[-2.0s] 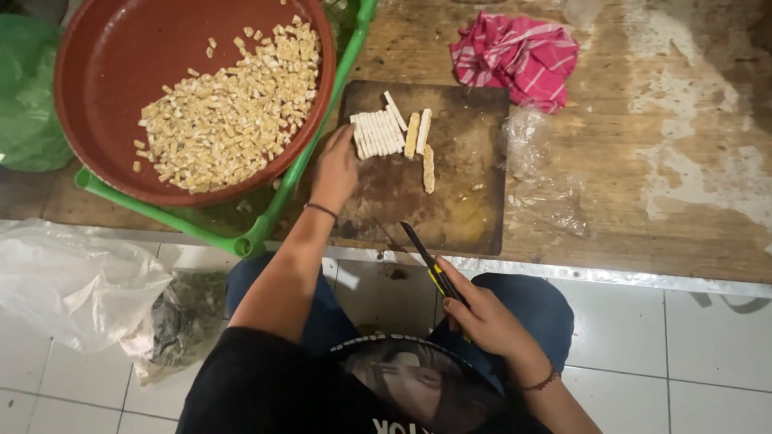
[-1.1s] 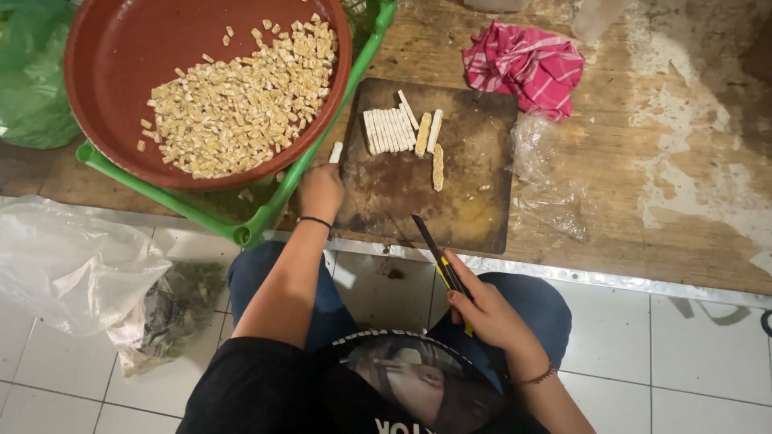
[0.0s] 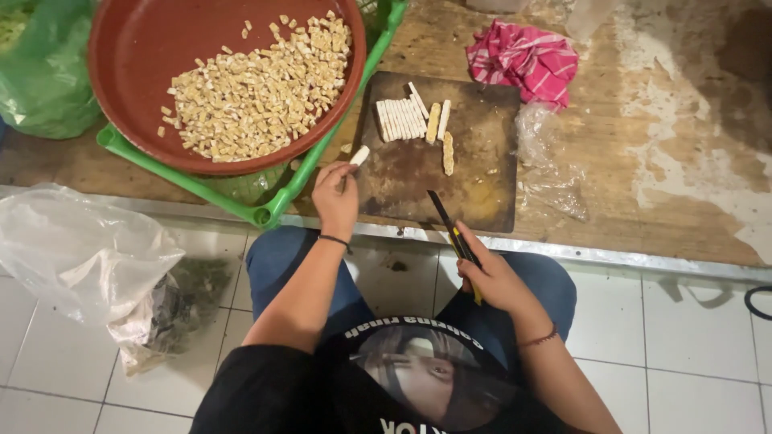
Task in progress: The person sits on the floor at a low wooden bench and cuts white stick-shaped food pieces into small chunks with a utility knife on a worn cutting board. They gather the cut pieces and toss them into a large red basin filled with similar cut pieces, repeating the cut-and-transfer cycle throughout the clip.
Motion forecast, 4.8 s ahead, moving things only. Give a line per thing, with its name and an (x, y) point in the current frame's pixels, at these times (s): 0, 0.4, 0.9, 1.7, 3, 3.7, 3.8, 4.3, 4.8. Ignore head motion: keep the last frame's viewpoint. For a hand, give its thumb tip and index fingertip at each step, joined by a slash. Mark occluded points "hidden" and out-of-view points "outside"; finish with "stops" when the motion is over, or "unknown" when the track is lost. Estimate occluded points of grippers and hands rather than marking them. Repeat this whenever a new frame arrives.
black and yellow utility knife: (458, 242) (450, 233) (421, 211) (432, 197) (437, 198) (450, 205) (445, 200) (439, 199) (456, 208)
white tempeh stick: (357, 159) (378, 178) (386, 174) (406, 176) (412, 178) (416, 177) (415, 178) (415, 180) (422, 177)
left hand: (349, 175)/(353, 167) (377, 184)/(375, 168) (392, 173)/(390, 167) (411, 177)/(407, 176) (416, 179)/(412, 175) (420, 181)/(415, 174) (419, 180)/(416, 173) (420, 181)/(417, 175) (426, 179)/(423, 175)
right hand: (459, 266)/(458, 224) (458, 257)/(456, 217) (424, 234)/(422, 193) (448, 225)/(437, 188) (451, 229)/(441, 192) (462, 235)/(455, 195) (459, 234)/(450, 194) (452, 228)/(444, 191) (471, 242)/(462, 203)

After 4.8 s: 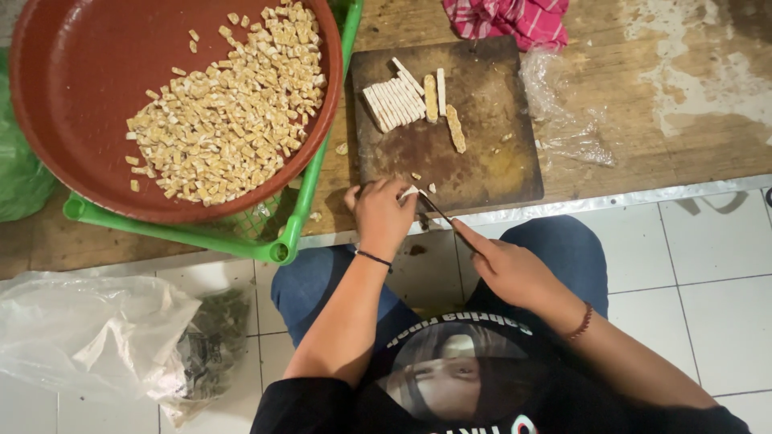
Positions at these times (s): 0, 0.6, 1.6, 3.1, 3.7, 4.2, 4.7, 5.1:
black and yellow utility knife: (452, 223) (434, 212) (442, 215) (423, 206) (432, 218) (432, 208) (421, 210) (441, 219)
white tempeh stick: (408, 193) (403, 193) (400, 193) stops
left hand: (413, 194)/(408, 190) (410, 196)/(404, 192) (406, 197)/(400, 184) (399, 193)/(395, 189) stops
right hand: (476, 258)/(458, 217) (456, 242)/(438, 205) (462, 245)/(445, 205) (446, 234)/(427, 195) (455, 246)/(434, 208) (454, 239)/(436, 199) (444, 238)/(425, 199) (463, 249)/(443, 210)

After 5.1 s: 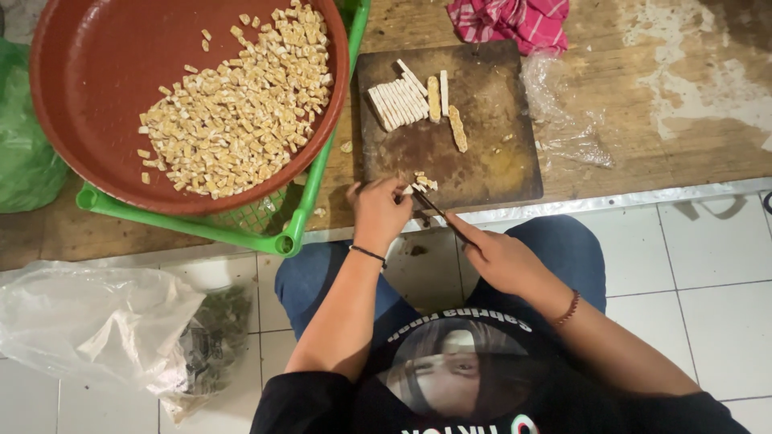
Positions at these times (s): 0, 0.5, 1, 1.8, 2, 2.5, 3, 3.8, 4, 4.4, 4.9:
black and yellow utility knife: (448, 219) (431, 210) (445, 221) (431, 218) (434, 219) (475, 204) (488, 210) (490, 202) (487, 204) (486, 208) (518, 192)
handful of chopped tempeh pieces: (425, 182) (425, 182) (425, 182) (425, 182) (425, 182) (425, 182) (430, 176) (408, 147) (340, 108) (232, 98) hidden
left hand: (406, 195)/(404, 190) (407, 193)/(403, 191) (408, 192)/(403, 191) (405, 194)/(403, 195) (403, 193)/(401, 195) (413, 182)/(408, 169) (440, 180)/(433, 161) (429, 137)/(412, 141) (361, 91)/(354, 104) (251, 87)/(245, 94) (401, 112)/(387, 112)
right hand: (469, 248)/(450, 211) (451, 238)/(434, 200) (466, 250)/(449, 212) (449, 247)/(434, 207) (453, 250)/(437, 209) (488, 232)/(477, 191) (500, 239)/(494, 201) (501, 227)/(497, 190) (499, 231)/(494, 195) (495, 232)/(490, 197) (516, 220)/(524, 182)

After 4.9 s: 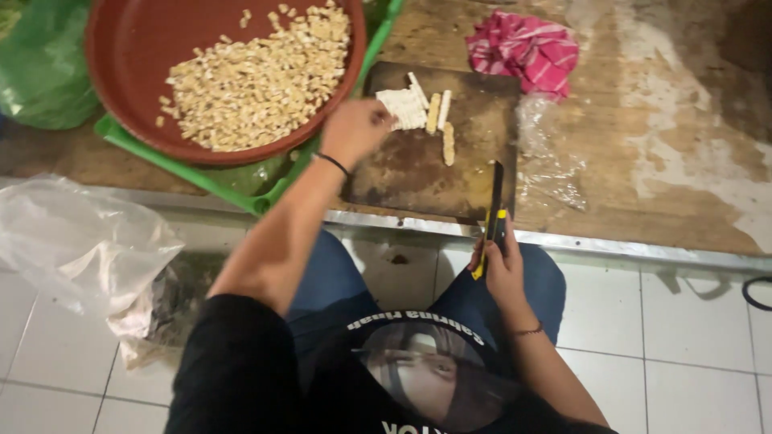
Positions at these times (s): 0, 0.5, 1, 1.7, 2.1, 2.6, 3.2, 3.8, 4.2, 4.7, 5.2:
black and yellow utility knife: (495, 219) (487, 220) (478, 223) (428, 218) (425, 214) (430, 214) (426, 215) (428, 212) (422, 209) (434, 223) (420, 209)
tan and white tempeh stick: (449, 143) (446, 154) (406, 188) (400, 186) (400, 185) (398, 185) (397, 185) stops
left hand: (397, 120)/(386, 119) (442, 165)/(437, 157) (400, 193)/(397, 176) (407, 188)/(405, 185) (408, 187)/(406, 184) (406, 186)/(403, 184) (404, 187)/(403, 184) stops
right hand: (488, 245)/(503, 211) (480, 245)/(493, 214) (476, 249)/(485, 215) (435, 247)/(432, 210) (433, 242)/(430, 203) (437, 243)/(433, 205) (434, 244)/(429, 205) (438, 240)/(432, 201) (431, 239)/(426, 200) (443, 252)/(437, 212) (428, 238)/(423, 199)

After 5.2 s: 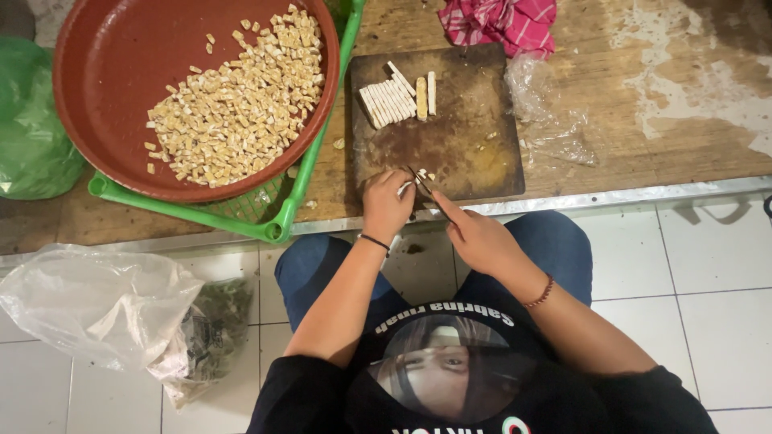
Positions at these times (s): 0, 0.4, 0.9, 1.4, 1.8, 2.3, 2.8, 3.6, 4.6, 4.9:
right hand: (450, 227)/(437, 190) (452, 233)/(439, 196) (465, 234)/(452, 197) (446, 225)/(434, 188) (461, 238)/(447, 201) (447, 226)/(434, 188) (450, 235)/(437, 197) (442, 225)/(429, 188) (448, 228)/(436, 188) (437, 222)/(423, 184)

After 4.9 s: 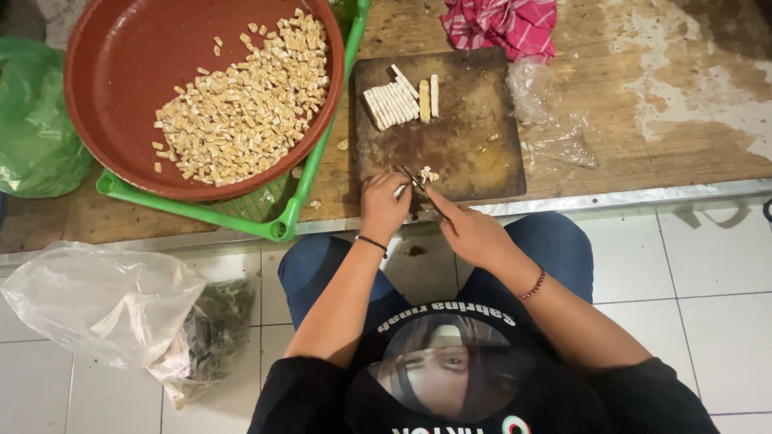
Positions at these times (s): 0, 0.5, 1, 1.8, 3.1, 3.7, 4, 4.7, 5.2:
black and yellow utility knife: (429, 198) (437, 211) (440, 202) (441, 214) (442, 216) (424, 204) (433, 215) (424, 205) (433, 217)
right hand: (443, 222)/(429, 185) (452, 240)/(439, 202) (454, 229)/(442, 191) (456, 243)/(443, 205) (457, 243)/(444, 206) (439, 230)/(425, 194) (449, 246)/(436, 209) (439, 231)/(426, 194) (450, 247)/(435, 209)

